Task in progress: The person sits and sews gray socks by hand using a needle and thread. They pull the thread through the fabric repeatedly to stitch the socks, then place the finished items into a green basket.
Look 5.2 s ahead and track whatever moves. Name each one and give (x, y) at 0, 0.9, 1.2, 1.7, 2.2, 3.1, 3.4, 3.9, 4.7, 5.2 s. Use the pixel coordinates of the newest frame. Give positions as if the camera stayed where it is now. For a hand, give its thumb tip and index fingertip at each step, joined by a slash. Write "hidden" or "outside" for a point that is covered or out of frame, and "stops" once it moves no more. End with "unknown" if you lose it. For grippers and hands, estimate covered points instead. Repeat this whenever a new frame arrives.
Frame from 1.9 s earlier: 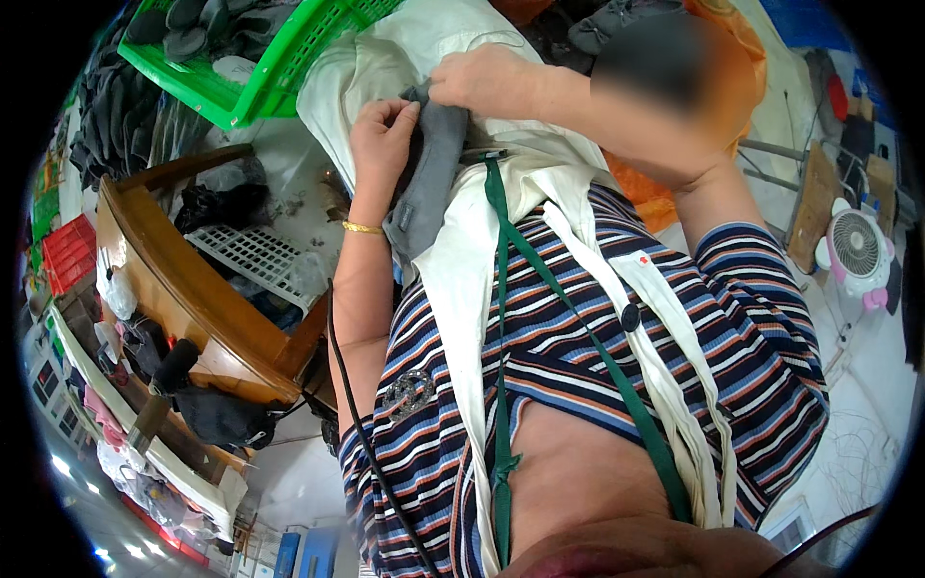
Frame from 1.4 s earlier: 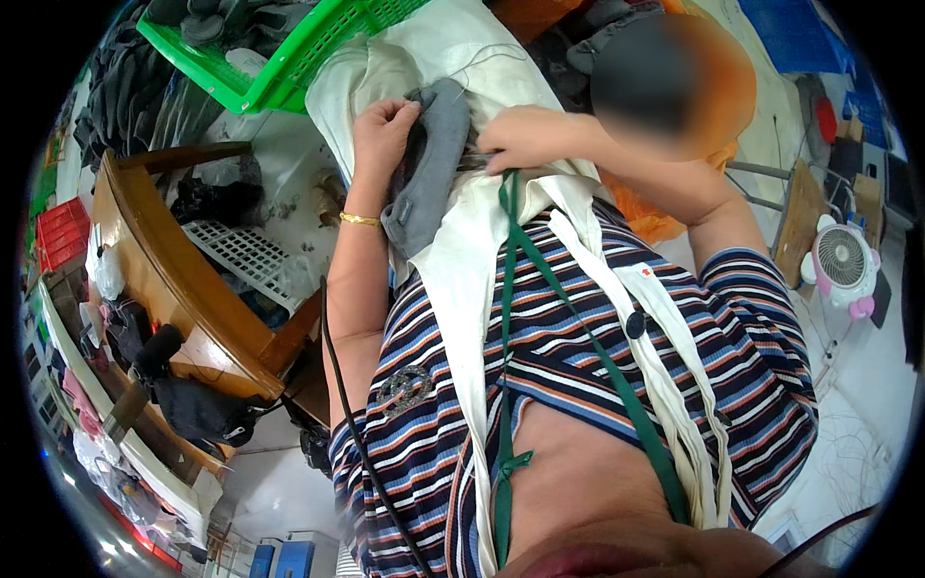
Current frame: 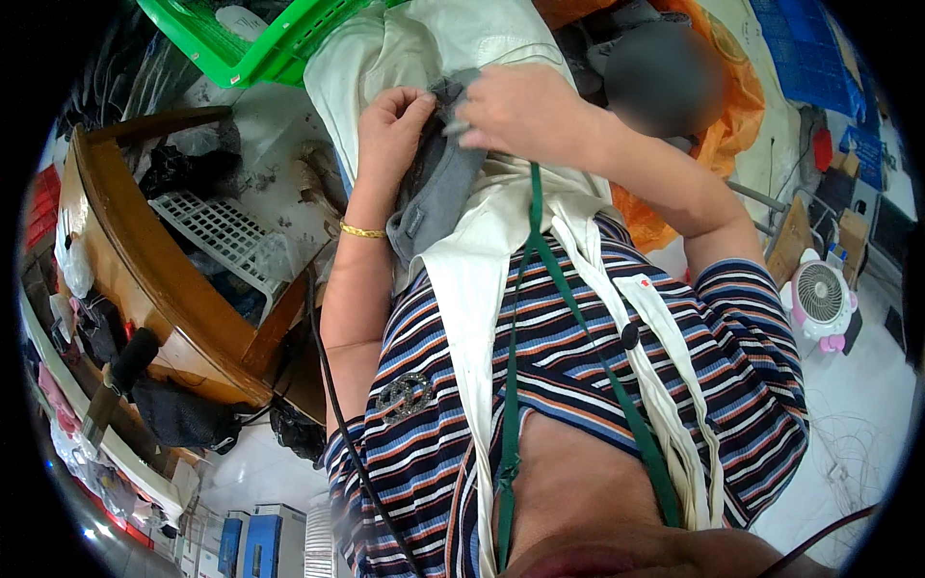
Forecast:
gray shoe with attached bow: (437, 173) (449, 102) (451, 120) (472, 126) (545, 50) hidden hidden hidden hidden hidden
small gray fabric bow: hidden hidden hidden hidden hidden hidden hidden (420, 156) (474, 140) (450, 153)
small thread snips: (455, 124) (488, 162) (488, 162) (488, 162) (488, 162) (488, 162) (488, 162) hidden hidden hidden
left hand: (431, 99)/(428, 101) (460, 143)/(448, 138) (455, 136)/(450, 139) (458, 144)/(453, 132) (422, 79)/(428, 72) (287, 136)/(275, 151) (395, 153)/(378, 138) (399, 141)/(400, 140) (462, 153)/(455, 140) (432, 164)/(430, 148)
right hand: (472, 136)/(478, 111) (546, 51)/(532, 47) (515, 80)/(513, 94) (505, 100)/(516, 112) (630, 78)/(610, 77) (521, 115)/(519, 110) (512, 125)/(513, 120) (448, 162)/(439, 133) (480, 134)/(482, 132) (471, 142)/(460, 125)

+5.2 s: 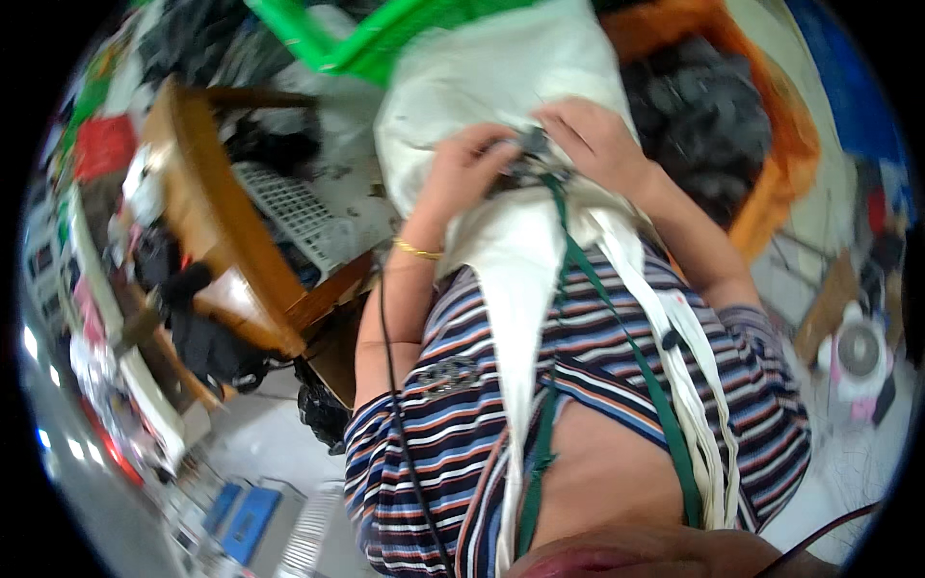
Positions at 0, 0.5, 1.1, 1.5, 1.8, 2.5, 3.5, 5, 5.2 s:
small gray fabric bow: (529, 144) (509, 164) (512, 166) (516, 179) (523, 186) (535, 192) (514, 126) (583, 93) (589, 110)
sewing needle with thread: hidden (519, 156) (517, 158) (517, 169) (522, 177) (531, 177) hidden (604, 83) (610, 97)
left hand: (513, 154)/(512, 141) (496, 166)/(497, 149) (498, 169)/(499, 152) (506, 185)/(504, 169) (513, 191)/(513, 176) (527, 197)/(529, 183) (514, 138)/(507, 128) outside outside
right hand: (548, 134)/(540, 119) (539, 160)/(526, 155) (542, 165)/(527, 158) (535, 171)/(523, 171) (537, 181)/(530, 179) (536, 186)/(522, 166) (541, 151)/(542, 155) (599, 118)/(610, 117) (600, 134)/(609, 127)

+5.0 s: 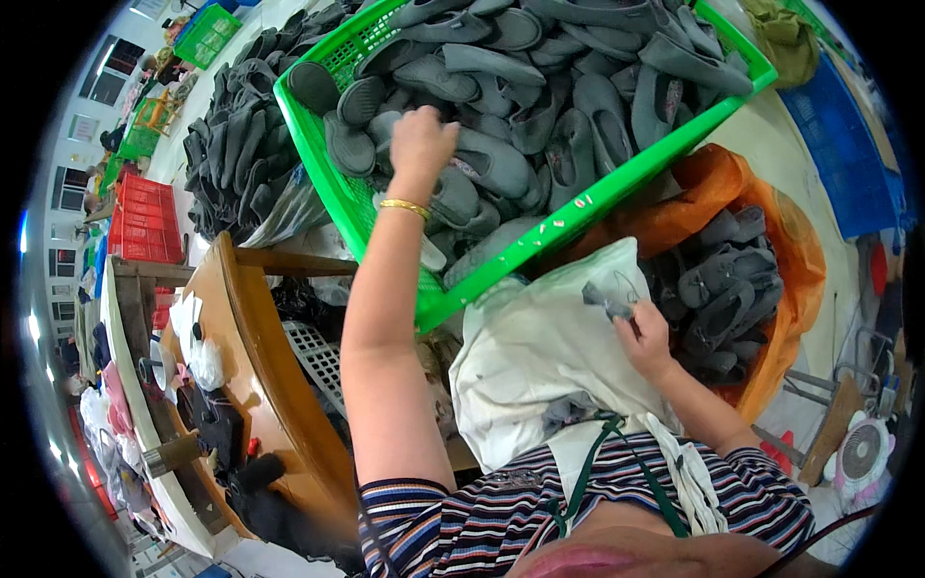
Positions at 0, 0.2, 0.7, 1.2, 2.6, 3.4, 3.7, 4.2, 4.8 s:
gray fabric shoe: hidden hidden hidden hidden (488, 113) (601, 356) (562, 365) (542, 379) (508, 364)
gray fabric shoe: (360, 101) (374, 87) (385, 94) (519, 126) (560, 160) hidden hidden hidden hidden
small gray fabric bow: (607, 301) (612, 314) (613, 321) (610, 309) (607, 280) (582, 293) (556, 299) (547, 297) (507, 385)
sewing needle with thread: (622, 289) (626, 301) (629, 305) (622, 295) hidden hidden hidden (547, 302) (540, 362)
left hand: (460, 124)/(436, 119) (415, 103)/(366, 92) (409, 140)/(403, 106) (542, 170)/(525, 126) (455, 124)/(457, 110) (590, 397)/(584, 378) (566, 395)/(538, 403) (529, 383)/(541, 372) (500, 364)/(500, 347)
right hand: (619, 319)/(627, 316) (621, 332)/(627, 326) (622, 339)/(625, 328) (619, 329)/(625, 322) (613, 305)/(619, 303) (610, 325)/(594, 326) (583, 327)/(569, 321) (561, 320)/(556, 319) (547, 382)/(546, 377)

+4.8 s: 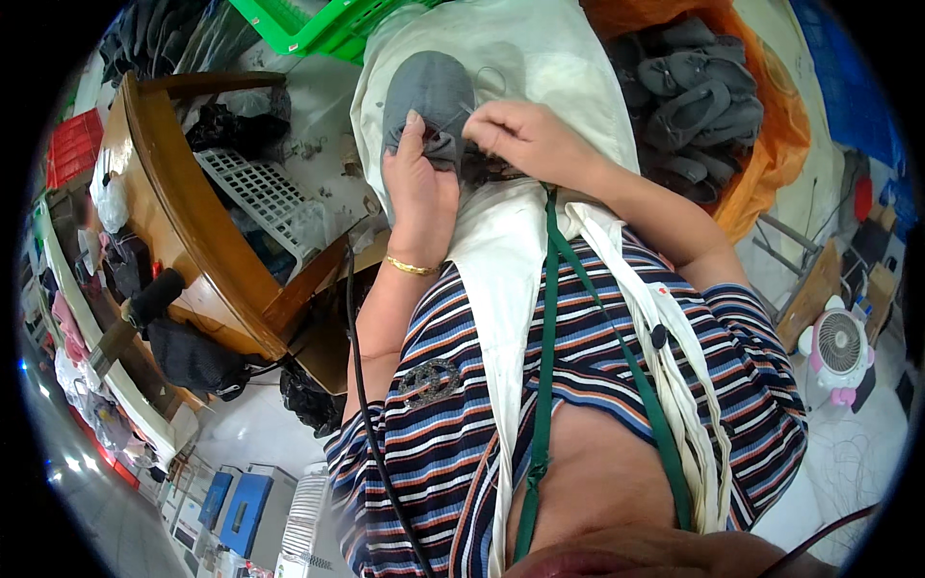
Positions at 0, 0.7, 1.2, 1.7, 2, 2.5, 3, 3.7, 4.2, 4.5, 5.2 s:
gray fabric shoe: (426, 116) (435, 115) (443, 116) (444, 117) (448, 118) (448, 117) (445, 118) (431, 137) (469, 73) (492, 86) (510, 89)
small gray fabric bow: (425, 142) (429, 140) (445, 138) (446, 140) (453, 142) (448, 141) (444, 142) (455, 130) (493, 98) (508, 107) hidden
sewing needle with thread: (467, 110) (582, 95) (464, 111) (464, 111) (464, 112) (463, 113) (460, 112) (466, 109) (580, 66) (665, 65) (701, 91)
left hand: (414, 112)/(418, 99) (422, 108)/(424, 96) (438, 109)/(444, 102) (438, 109)/(445, 108) (450, 114)/(456, 108) (441, 113)/(448, 107) (438, 114)/(446, 112) (488, 120)/(484, 112) (499, 119)/(481, 103) (518, 126)/(497, 118) (515, 121)/(523, 102)
right hand: (474, 134)/(475, 132) (575, 96)/(573, 105) (478, 114)/(472, 109) (479, 115)/(473, 109) (479, 116)/(476, 114) (481, 119)/(473, 113) (471, 120)/(471, 112) (478, 101)/(478, 88) (591, 38)/(584, 45) (704, 58)/(701, 68) (723, 87)/(717, 85)

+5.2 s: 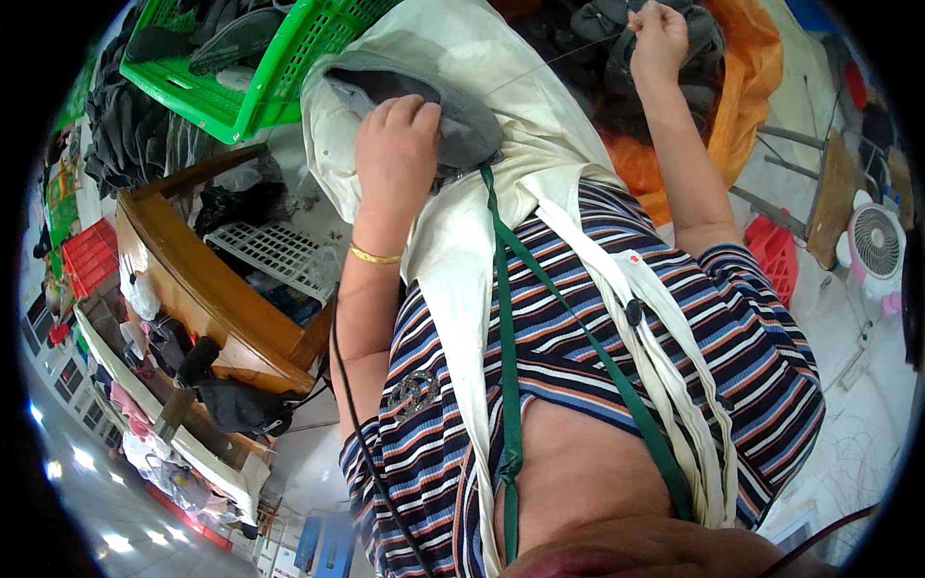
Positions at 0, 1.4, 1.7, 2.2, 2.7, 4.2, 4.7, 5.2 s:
gray fabric shoe: (419, 101) (401, 105) (402, 105) (402, 104) hidden (395, 117) stops
small gray fabric bow: hidden (426, 133) (425, 133) (426, 136) hidden (445, 130) (456, 128) (459, 128)
sewing needle with thread: (632, 17) (446, 134) (445, 135) (443, 136) (444, 135) (455, 134) (465, 138) (469, 136)
left hand: (437, 128)/(436, 108) (419, 139)/(440, 135) stops
right hand: (651, 4)/(646, 4) (468, 137)/(458, 132) (467, 138)/(457, 134) (467, 140)/(457, 137) (466, 138)/(457, 135) (460, 145)/(457, 147) (473, 144)/(457, 143) (477, 143)/(461, 145)

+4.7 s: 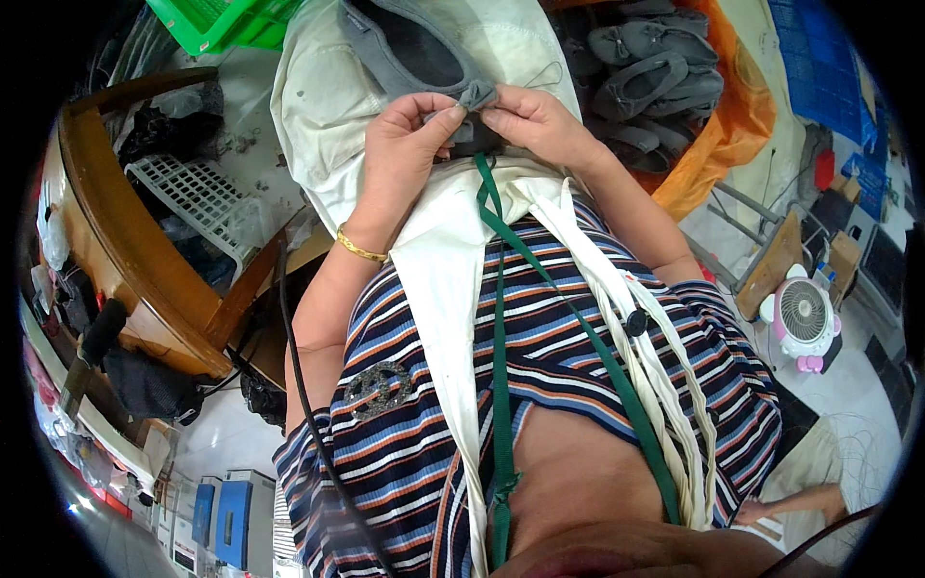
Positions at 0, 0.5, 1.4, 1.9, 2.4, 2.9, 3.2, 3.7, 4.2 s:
gray fabric shoe: (416, 61) (418, 60) (417, 63) (426, 62) (422, 56) (421, 49) (425, 63) (425, 67) (436, 46)
small gray fabric bow: (474, 97) (477, 98) (474, 95) (476, 101) (424, 107) (430, 124) (433, 134) (429, 123) hidden
sewing needle with thread: (478, 110) (483, 110) (457, 95) (464, 71) (433, 77) (430, 137) (558, 81) (700, 73) (415, 97)
left hand: (459, 110)/(457, 106) (461, 113)/(457, 105) (459, 111)/(460, 107) (464, 113)/(459, 110) (419, 109)/(413, 100) (421, 120)/(417, 109) (422, 141)/(418, 125) (419, 129)/(415, 116) (441, 136)/(437, 127)
right hand: (486, 119)/(466, 113) (490, 120)/(470, 117) (462, 106)/(459, 90) (478, 72)/(462, 51) (440, 82)/(435, 79) (444, 128)/(446, 116) (591, 41)/(574, 57) (751, 67)/(747, 80) (420, 106)/(429, 95)

